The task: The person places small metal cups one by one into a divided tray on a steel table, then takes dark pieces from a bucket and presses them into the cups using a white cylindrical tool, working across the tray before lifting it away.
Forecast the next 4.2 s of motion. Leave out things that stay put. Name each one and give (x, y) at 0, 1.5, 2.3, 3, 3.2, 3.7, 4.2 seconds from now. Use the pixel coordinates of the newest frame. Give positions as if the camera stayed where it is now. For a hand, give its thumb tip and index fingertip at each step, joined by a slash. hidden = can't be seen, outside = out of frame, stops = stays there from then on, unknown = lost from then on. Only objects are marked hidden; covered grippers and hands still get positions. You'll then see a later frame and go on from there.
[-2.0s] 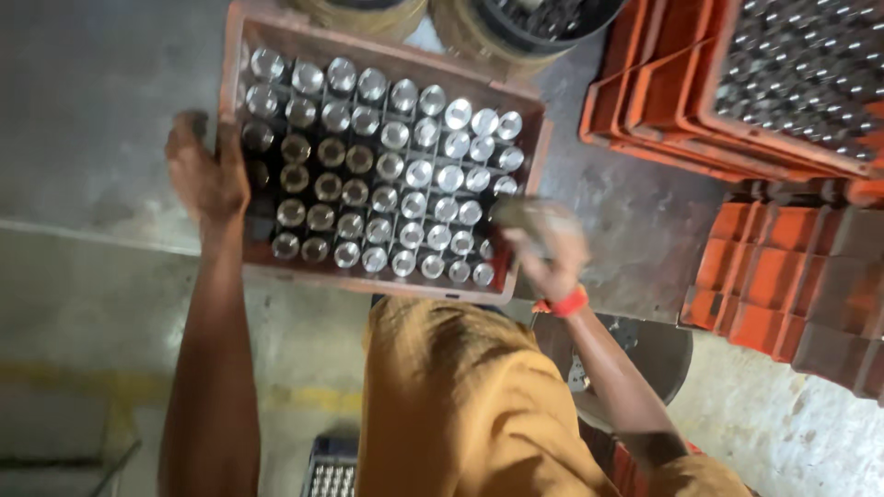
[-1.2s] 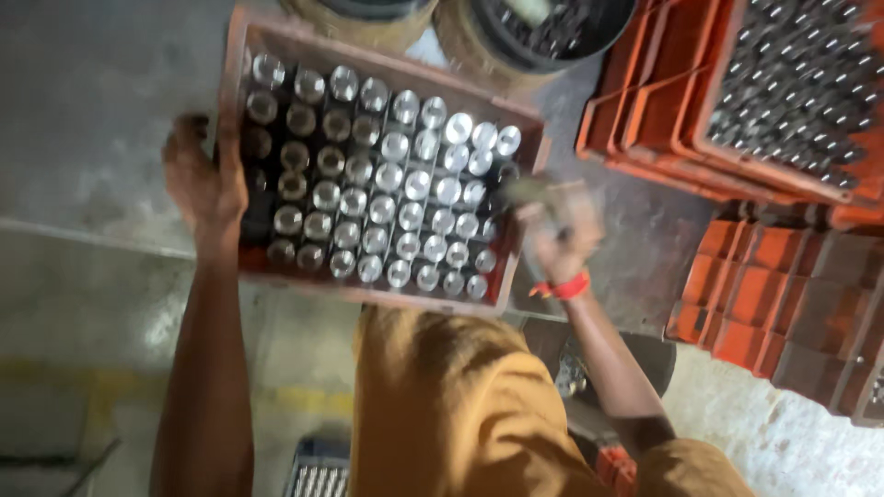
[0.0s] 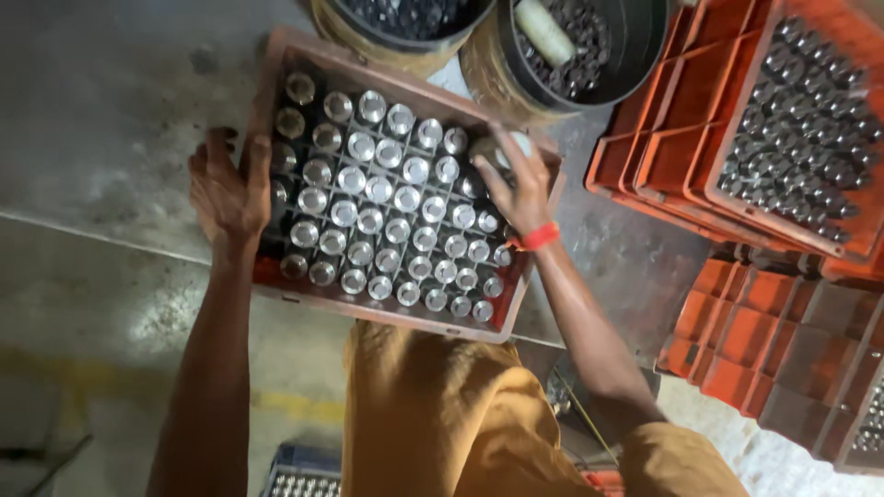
reddish-brown divided tray of metal cups: (391, 196) (399, 190) (399, 181) (406, 184) (409, 182) (416, 174) (423, 178)
off-white cylindrical pressing tool: (499, 149) (514, 219) (464, 272) (503, 308) (493, 299) (463, 260) (420, 287)
left hand: (265, 136)/(229, 133) (268, 128)/(229, 126) (270, 121)/(237, 120) (279, 126)/(254, 119) (287, 122)/(254, 120) (303, 116)/(265, 115) (309, 113)/(265, 109)
right hand: (502, 157)/(532, 121) (510, 227)/(536, 202) (463, 288)/(477, 266) (475, 321)/(497, 304) (472, 314)/(487, 294) (460, 275)/(477, 252) (421, 302)/(418, 281)

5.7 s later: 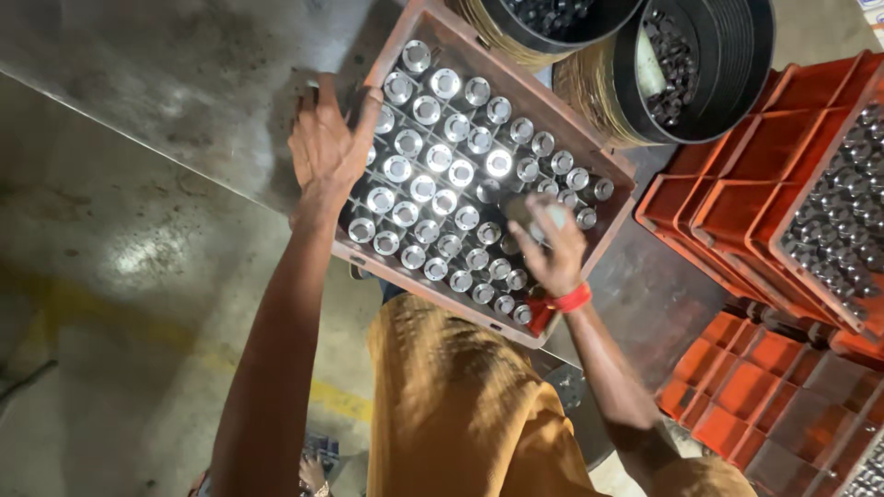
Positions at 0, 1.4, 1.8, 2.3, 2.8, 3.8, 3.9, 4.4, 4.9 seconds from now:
reddish-brown divided tray of metal cups: (472, 179) (464, 186) (468, 188) (467, 190) (478, 206) stops
off-white cylindrical pressing tool: (535, 214) (548, 172) (552, 180) (579, 128) (507, 104) (493, 130) (531, 142) (458, 109) (468, 88)
left hand: (375, 96)/(335, 88) (370, 102)/(327, 91) (373, 107)/(331, 98) (376, 115)/(335, 106) (387, 135)/(353, 128) (404, 134)/(376, 124) (404, 133)/(376, 122) stops
right hand: (528, 222)/(556, 198) (536, 189)/(565, 166) (546, 188)/(582, 159) (538, 131)/(579, 98) (498, 114)/(529, 84) (476, 149)/(502, 123) (504, 150)/(538, 128) (441, 129)/(464, 106) (462, 98)/(489, 69)

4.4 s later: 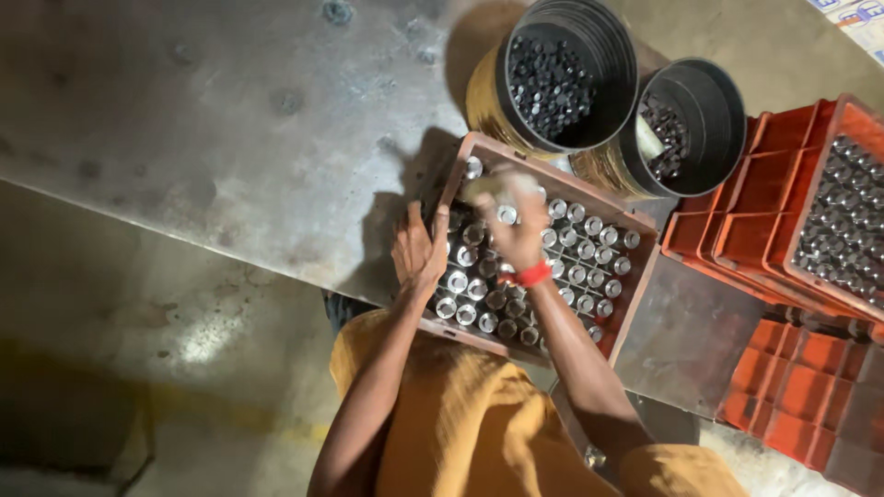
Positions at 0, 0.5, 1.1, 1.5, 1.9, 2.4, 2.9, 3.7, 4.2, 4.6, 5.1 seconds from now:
off-white cylindrical pressing tool: (495, 191) (499, 172) (524, 172) (512, 204) (512, 217) (478, 212) (553, 240) (575, 248) (524, 252) (544, 277) (479, 258)
left hand: (444, 208)/(420, 206) (449, 208)/(425, 205) (450, 207)/(424, 201) (430, 201)/(410, 200) (431, 206)/(417, 196) (421, 196)/(415, 196) (418, 197)/(411, 198) (409, 195)/(401, 197) (404, 196)/(398, 197) (405, 197)/(399, 197) (411, 196)/(405, 196)
right hand: (482, 208)/(499, 188) (495, 180)/(515, 155) (527, 174)/(557, 145) (503, 214)/(523, 193) (489, 231)/(516, 211) (475, 226)/(492, 200) (526, 250)/(558, 229) (554, 250)/(582, 234) (519, 260)/(543, 239) (523, 285)/(552, 271) (476, 265)/(489, 244)

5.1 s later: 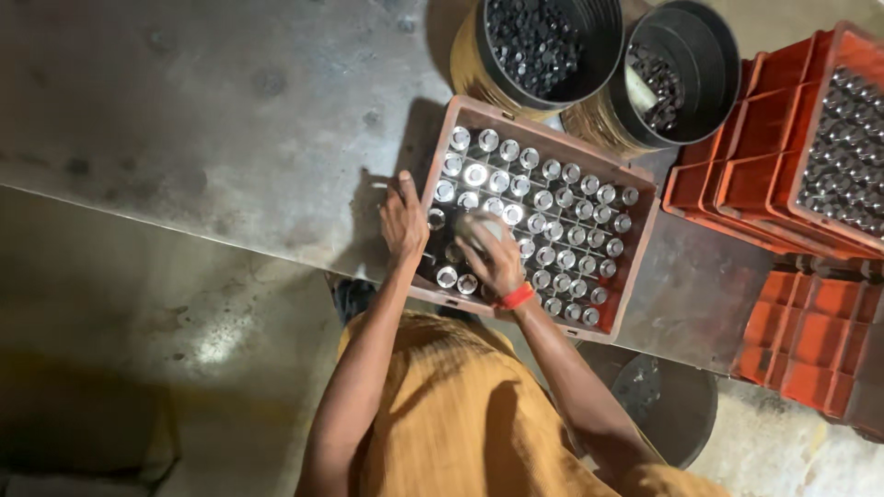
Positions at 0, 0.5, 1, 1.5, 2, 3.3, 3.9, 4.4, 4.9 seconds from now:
off-white cylindrical pressing tool: (478, 229) (500, 226) (504, 262) (482, 296) (529, 269) (500, 285) (535, 258) (542, 270) (535, 229)
left hand: (406, 175)/(400, 178) (410, 175)/(406, 174) (420, 173)/(407, 176) (418, 177)/(400, 179) (413, 179)/(394, 180) (401, 181)/(387, 182) (405, 181)/(390, 183) (400, 181)/(388, 184) (400, 183)/(386, 189)
right hand: (476, 237)/(487, 214) (472, 237)/(492, 217) (498, 270)/(521, 248) (477, 305)/(493, 288) (500, 277)/(524, 259) (497, 312)/(507, 299) (527, 272)/(549, 253) (527, 280)/(559, 268) (509, 248)/(533, 226)

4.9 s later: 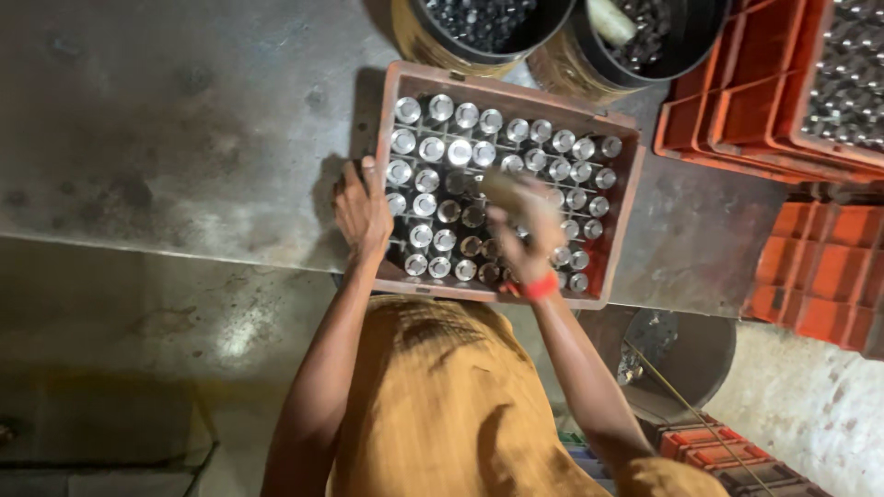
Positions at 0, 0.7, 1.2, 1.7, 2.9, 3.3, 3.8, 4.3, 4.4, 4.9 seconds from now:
reddish-brown divided tray of metal cups: (503, 189) (509, 190) (511, 188) (503, 194) (488, 196) (493, 195) (509, 195) (513, 194) (514, 195) (468, 206)
off-white cylindrical pressing tool: (514, 195) (517, 150) (497, 120) (497, 236) (548, 153) (565, 153) (510, 233) (458, 178) (469, 238) (614, 296)
left hand: (370, 161)/(359, 168) (380, 161)/(363, 166) (385, 158)/(368, 160) (373, 165)/(359, 167) (350, 161)/(339, 163) (353, 161)/(345, 166) (374, 163)/(363, 168) (381, 161)/(369, 162) (381, 165)/(369, 166) (339, 172)/(333, 173)
right hand: (490, 217)/(511, 192) (512, 160)/(537, 126) (481, 132)/(508, 96) (483, 250)/(499, 220) (534, 158)/(553, 124) (544, 164)/(573, 129) (504, 247)/(530, 216) (453, 198)/(465, 169) (467, 255)/(469, 226) (591, 305)/(633, 295)

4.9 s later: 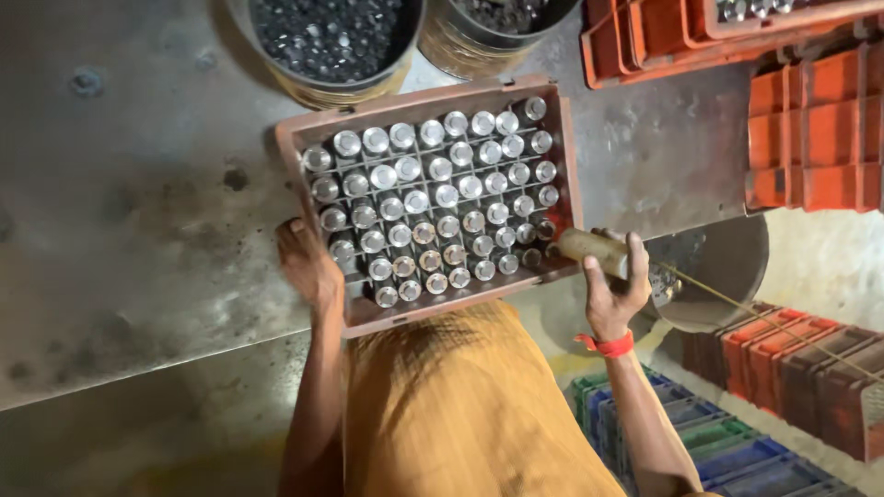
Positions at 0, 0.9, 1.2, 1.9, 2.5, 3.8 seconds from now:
reddish-brown divided tray of metal cups: (435, 204) (421, 211) (430, 215) (443, 221) (470, 216) (354, 276)
off-white cylindrical pressing tool: (594, 251) (594, 163) (587, 134) (495, 87) (336, 34) (336, 34)
left hand: (299, 222)/(298, 223) (267, 239)/(265, 250) (281, 243)/(282, 261) (314, 248)/(305, 253) (332, 256)/(329, 259) (284, 313)/(259, 336)
right hand: (584, 260)/(621, 236) (572, 188)/(616, 154) (559, 166)/(597, 125) (475, 116)/(515, 55) (497, 148)/(503, 126) (479, 253)/(487, 241)

